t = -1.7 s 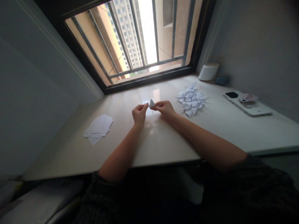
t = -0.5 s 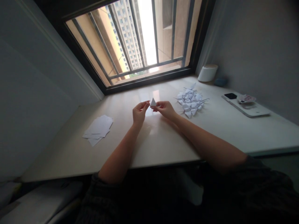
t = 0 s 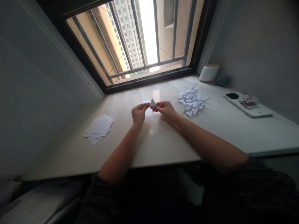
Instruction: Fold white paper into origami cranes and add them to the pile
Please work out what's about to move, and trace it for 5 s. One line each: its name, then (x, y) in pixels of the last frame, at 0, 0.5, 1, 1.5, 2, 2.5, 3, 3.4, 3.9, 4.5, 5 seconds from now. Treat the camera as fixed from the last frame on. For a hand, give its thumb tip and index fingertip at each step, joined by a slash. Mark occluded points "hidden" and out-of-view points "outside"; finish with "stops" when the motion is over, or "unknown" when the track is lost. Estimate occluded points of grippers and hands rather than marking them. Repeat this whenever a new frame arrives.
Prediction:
right hand: (151, 107)/(152, 109) (150, 108)/(151, 109) (150, 109)/(152, 110) (151, 107)/(152, 108) (152, 107)/(154, 110) (152, 108)/(153, 109) (151, 108)/(152, 108) (154, 101)/(153, 103) (153, 104)/(153, 106) stops

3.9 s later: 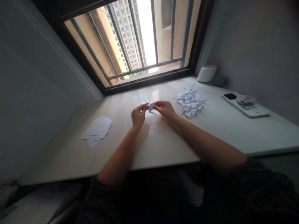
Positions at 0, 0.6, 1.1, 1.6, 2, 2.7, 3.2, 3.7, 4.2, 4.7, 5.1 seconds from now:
right hand: (152, 106)/(152, 107) (152, 105)/(152, 108) (153, 104)/(154, 106) (155, 100)/(154, 106) (155, 100)/(156, 106) (157, 103)/(153, 100) (155, 105)/(151, 102) (155, 106)/(151, 104) (154, 105)/(152, 104) (157, 106)/(153, 103) (157, 105)/(154, 106)

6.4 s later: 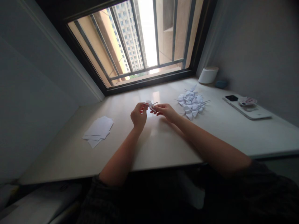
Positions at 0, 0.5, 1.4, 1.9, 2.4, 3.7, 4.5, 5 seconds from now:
white origami crane: (150, 105) (150, 107) (149, 108) (149, 106) (153, 108) (186, 101) (193, 101) hidden
left hand: (147, 105)/(148, 106) (147, 106)/(147, 107) (146, 107)/(146, 108) (146, 106)/(146, 107) (149, 106)/(149, 108) (150, 106)/(153, 107) (151, 106)/(154, 107) (145, 105)/(147, 105)
right hand: (152, 107)/(151, 111) (151, 110)/(150, 112) (149, 114)/(151, 116) (157, 104)/(157, 103) (157, 106)/(159, 107) (186, 103)/(187, 103) (194, 102)/(194, 101) (155, 107)/(153, 107)

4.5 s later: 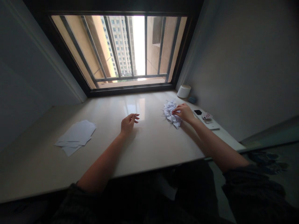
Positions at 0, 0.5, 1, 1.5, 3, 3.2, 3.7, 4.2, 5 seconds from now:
white paper sheet: (78, 133) (78, 133) (78, 133) (79, 134) (129, 101) (132, 107) (133, 110) (132, 111) (136, 111)
left hand: (136, 115)/(139, 115) (131, 113)/(133, 113) (118, 109)/(117, 104) (90, 140)/(84, 135) (119, 108)/(119, 107) (125, 112)/(124, 112) (125, 110)/(123, 107) (130, 112)/(125, 109) (126, 111)/(127, 109)
right hand: (173, 113)/(173, 112) (140, 116)/(139, 115) (135, 122)/(133, 122) (135, 123)/(133, 118) (132, 122)/(138, 105) (133, 121)/(135, 108) (137, 113)/(136, 113) (140, 111)/(139, 112) (142, 110)/(142, 107)

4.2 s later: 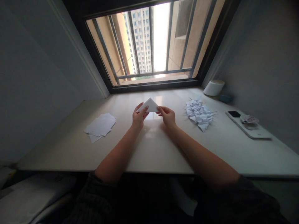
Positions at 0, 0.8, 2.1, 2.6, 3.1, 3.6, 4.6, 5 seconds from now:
white paper sheet: (149, 106) (154, 107) (153, 110) (153, 110) (155, 109) (156, 110) (154, 108) (154, 108)
left hand: (148, 107)/(143, 103) (144, 105)/(145, 104) (151, 108)/(148, 103) (152, 109)/(147, 104) (152, 108)/(151, 108) (153, 108)/(152, 108) (150, 107)/(150, 108) (149, 106)/(148, 107)
right hand: (158, 107)/(157, 108) (161, 106)/(161, 103) (157, 109)/(157, 105) (157, 109)/(157, 106) (155, 109)/(157, 111) (155, 110)/(155, 112) stops

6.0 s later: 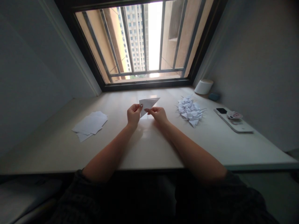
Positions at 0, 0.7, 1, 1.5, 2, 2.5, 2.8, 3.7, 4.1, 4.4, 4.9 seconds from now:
white paper sheet: (146, 105) (147, 104) (149, 105) (150, 105) (148, 104) (143, 104) (146, 101) (143, 108) stops
left hand: (143, 104)/(143, 107) (151, 109)/(149, 111) (153, 111)/(151, 113) (153, 112)/(151, 113) (151, 110)/(149, 112) (141, 102)/(133, 99) (143, 103)/(137, 101) (132, 100)/(133, 103) (129, 102)/(131, 105) (131, 100)/(132, 103) (128, 99)/(131, 102)
right hand: (146, 109)/(148, 114) (150, 105)/(151, 110) (157, 101)/(157, 106) (164, 99)/(162, 105) (164, 97)/(159, 101) (148, 109)/(149, 112) (149, 107)/(150, 110) (140, 117)/(142, 120) (139, 118)/(142, 121) (139, 118)/(141, 120) (144, 110)/(144, 113)

